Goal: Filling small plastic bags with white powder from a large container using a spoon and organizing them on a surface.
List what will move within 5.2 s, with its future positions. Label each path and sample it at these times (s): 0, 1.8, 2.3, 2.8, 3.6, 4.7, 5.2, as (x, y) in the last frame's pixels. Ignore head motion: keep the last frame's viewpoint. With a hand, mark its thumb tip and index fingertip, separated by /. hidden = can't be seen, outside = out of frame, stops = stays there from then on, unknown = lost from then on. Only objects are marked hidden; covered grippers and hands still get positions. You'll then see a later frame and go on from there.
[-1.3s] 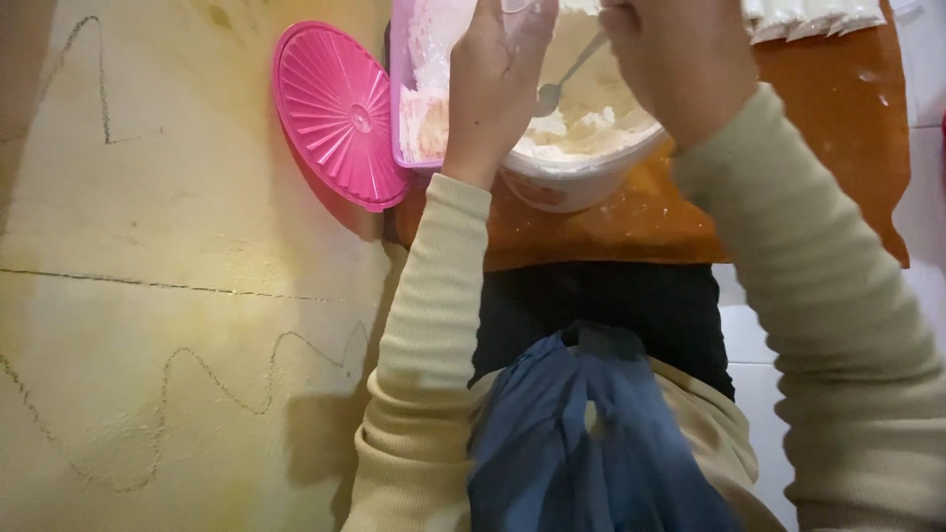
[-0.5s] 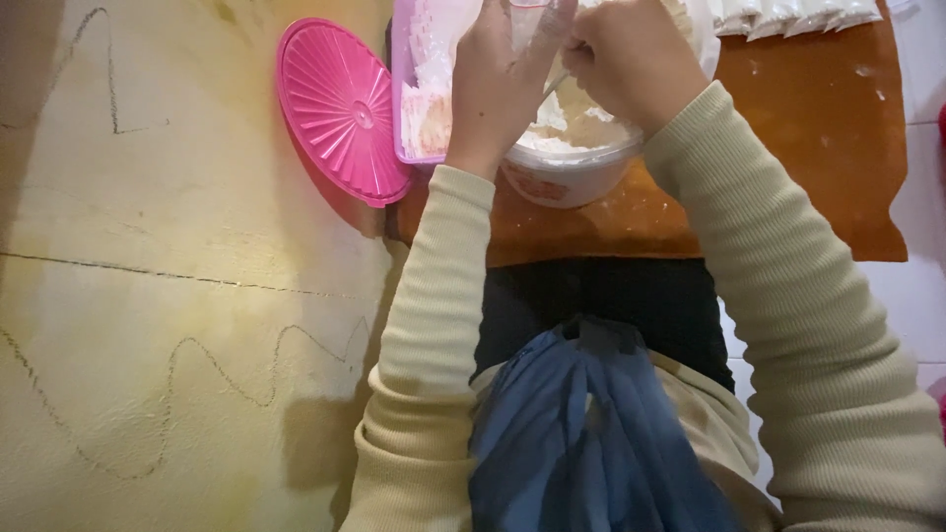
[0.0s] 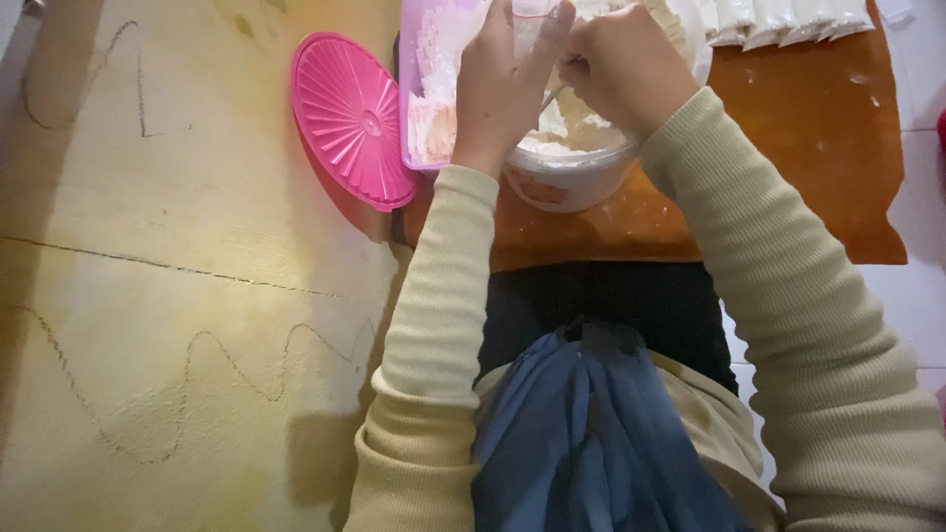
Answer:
long metal spoon: (557, 92) hidden (631, 1) (591, 48) (636, 39) (698, 59) (711, 50)
small clear zip bag: (532, 27) (567, 44) (554, 31) (528, 25) (522, 26) (535, 32) (540, 35)
left hand: (563, 16)/(540, 6) (589, 68)/(553, 47) (584, 47)/(557, 38) (561, 27)/(536, 24) (551, 27)/outside (569, 38)/outside (573, 41)/outside

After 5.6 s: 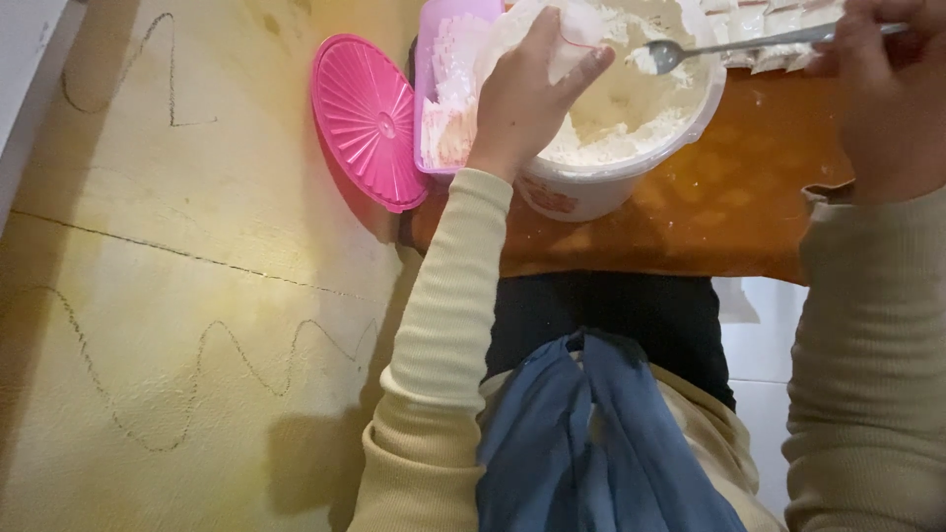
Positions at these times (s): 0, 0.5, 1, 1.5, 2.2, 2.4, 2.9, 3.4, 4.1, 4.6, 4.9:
long metal spoon: (746, 43) (665, 31) (618, 63) (584, 87) (578, 97) stops
small clear zip bag: (578, 40) (582, 51) (569, 31) (560, 27) (563, 24) (554, 16) (555, 15) (563, 20) stops
left hand: (606, 55)/(566, 21) (615, 70)/(572, 32) (595, 39)/(561, 21) (589, 32)/(561, 39) (600, 31)/(567, 10) (585, 22)/outside (579, 21)/(570, 24) (599, 27)/(563, 29) (593, 24)/(567, 31) (589, 26)/(567, 19) (590, 30)/(563, 31)
right hand: (857, 18)/(863, 14) outside/(758, 10) outside/(801, 1) (607, 46)/(615, 56) (603, 65)/(605, 58) (602, 67)/(600, 68) stops

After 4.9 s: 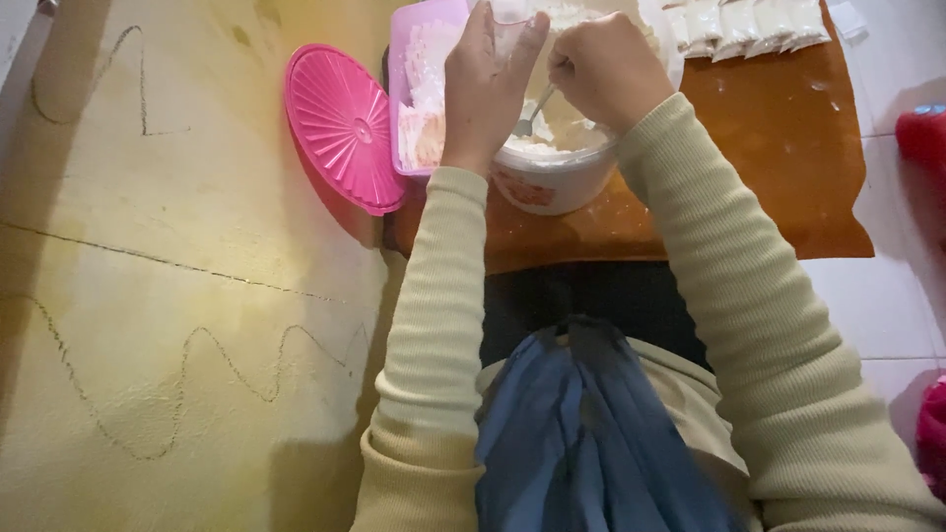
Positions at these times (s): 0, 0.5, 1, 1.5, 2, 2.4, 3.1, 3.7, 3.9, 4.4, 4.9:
long metal spoon: (544, 99) (544, 99) (562, 64) (661, 39) (630, 9) (600, 30) (560, 70) (550, 73) (585, 54) (663, 63) (669, 61)
small clear zip bag: (510, 19) (510, 23) (510, 24) (512, 32) (546, 57) (535, 50) (503, 26) (499, 30) (495, 33) (500, 37) (506, 36)
left hand: (540, 24)/(518, 28) (539, 25)/(517, 43) (536, 30)/(502, 32) (538, 38)/(519, 9) (566, 74)/(532, 51) (562, 56)/(533, 44) (527, 27)/(511, 6) (528, 29)/outside (523, 30)/(502, 2) (527, 35)/(510, 29) (533, 39)/(511, 12)
right hand: (566, 65)/(564, 66) (568, 56)/(565, 63) (596, 26)/(592, 27) outside outside/(762, 3) (636, 2)/(666, 27) (577, 33)/(579, 33) (576, 39)/(574, 50) (640, 10)/(633, 11) (746, 29)/(746, 28) (750, 27)/(754, 31)

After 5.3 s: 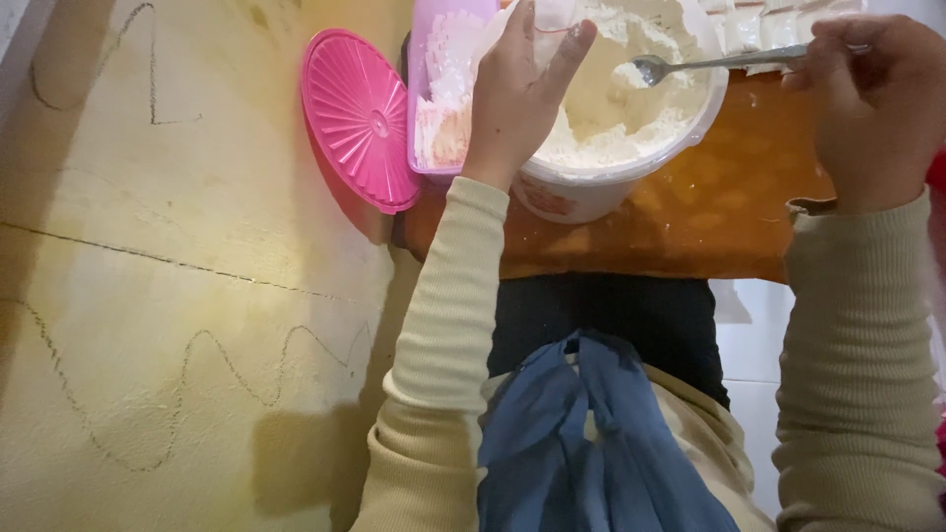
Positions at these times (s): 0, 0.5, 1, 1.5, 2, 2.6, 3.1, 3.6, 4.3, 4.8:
long metal spoon: (724, 62) (738, 47) outside (672, 7) (596, 69) (571, 93) (574, 86) (657, 49) (719, 3) (652, 35)
small clear zip bag: (554, 30) (559, 27) (581, 42) (569, 34) (546, 20) (555, 26) (556, 25) (553, 31) (586, 52) (580, 55)
left hand: (587, 36)/outside (592, 36)/outside (606, 63)/(558, 17) (600, 45)/(573, 30) (569, 23)/(566, 27) (590, 30)/(560, 41) (591, 31)/(558, 48) (587, 35)/(564, 0) (617, 72)/(573, 40) (615, 68)/(572, 26)
right hand: (825, 32)/(831, 31) (849, 15)/(856, 11) outside/(796, 1) outside/(767, 21) (628, 26)/(623, 34) (588, 72)/(590, 67) (596, 50)/(601, 61) outside outside/(853, 11) outside/(734, 11)

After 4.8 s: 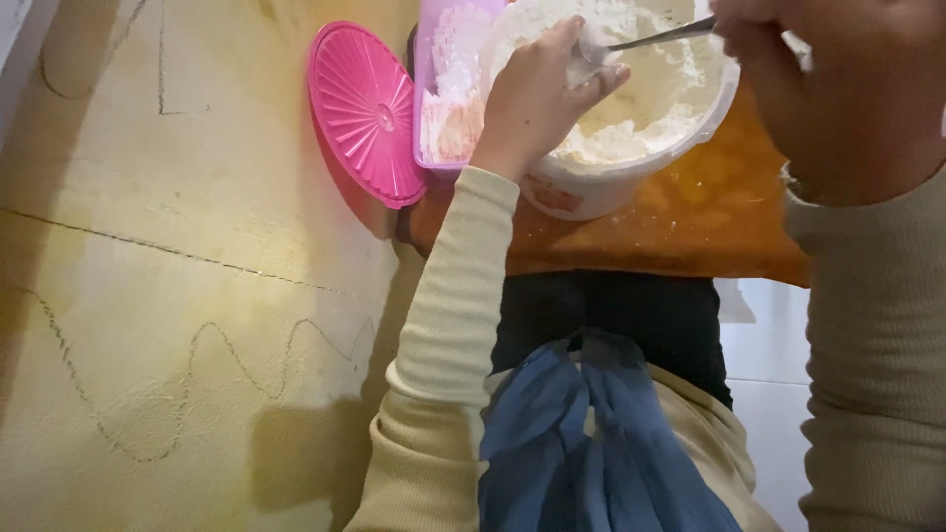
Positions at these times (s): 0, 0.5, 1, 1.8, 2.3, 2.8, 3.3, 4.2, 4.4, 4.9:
long metal spoon: (662, 37) (619, 65) (588, 86) (630, 41) (746, 21) (714, 18) (670, 12) (597, 101) (601, 91) (619, 56)
small clear zip bag: (590, 56) (578, 27) (574, 30) (560, 28) (575, 35) (592, 50) (578, 36) (578, 38) (574, 41) (562, 38)
left hand: (624, 70)/(582, 28) (597, 32)/(574, 13) (609, 42)/(576, 35) (601, 29)/outside (613, 43)/(581, 1) (626, 69)/(580, 32) (611, 46)/(586, 34) (616, 48)/(585, 35) (614, 50)/(584, 23) (601, 43)/(572, 9)

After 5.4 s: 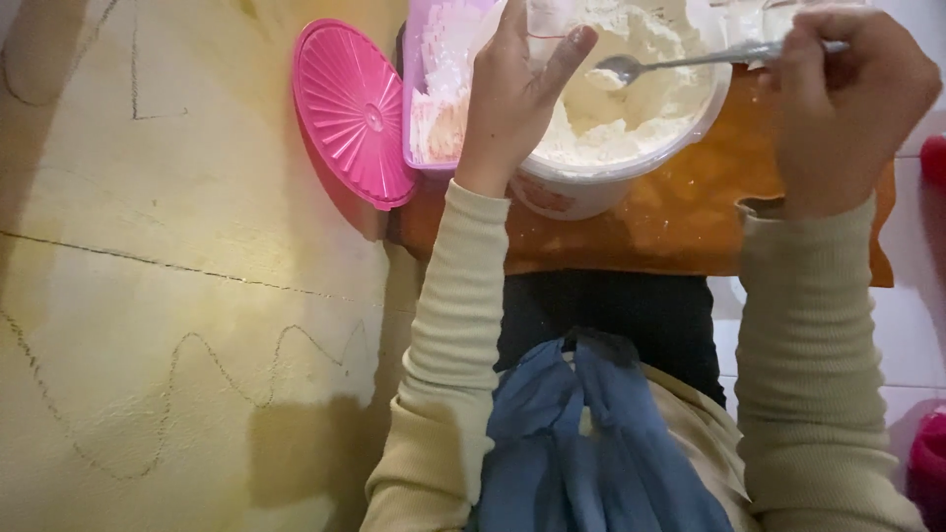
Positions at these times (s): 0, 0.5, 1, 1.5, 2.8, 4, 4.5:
long metal spoon: (707, 59) (721, 72) (744, 52) (679, 10) (583, 103) outside (667, 32)
small clear zip bag: (548, 33) (557, 41) (571, 45) (583, 46) (544, 25) (581, 46) (574, 51)
left hand: (588, 41)/outside (597, 54)/outside (610, 60)/(573, 8) (620, 68)/(574, 50) (587, 33)/outside (613, 63)/(566, 51) (617, 57)/(564, 62)
right hand: (797, 31)/(796, 32) (826, 55)/(831, 49) (868, 28)/(863, 28) outside (611, 76)/(611, 68) outside outside/(758, 13)

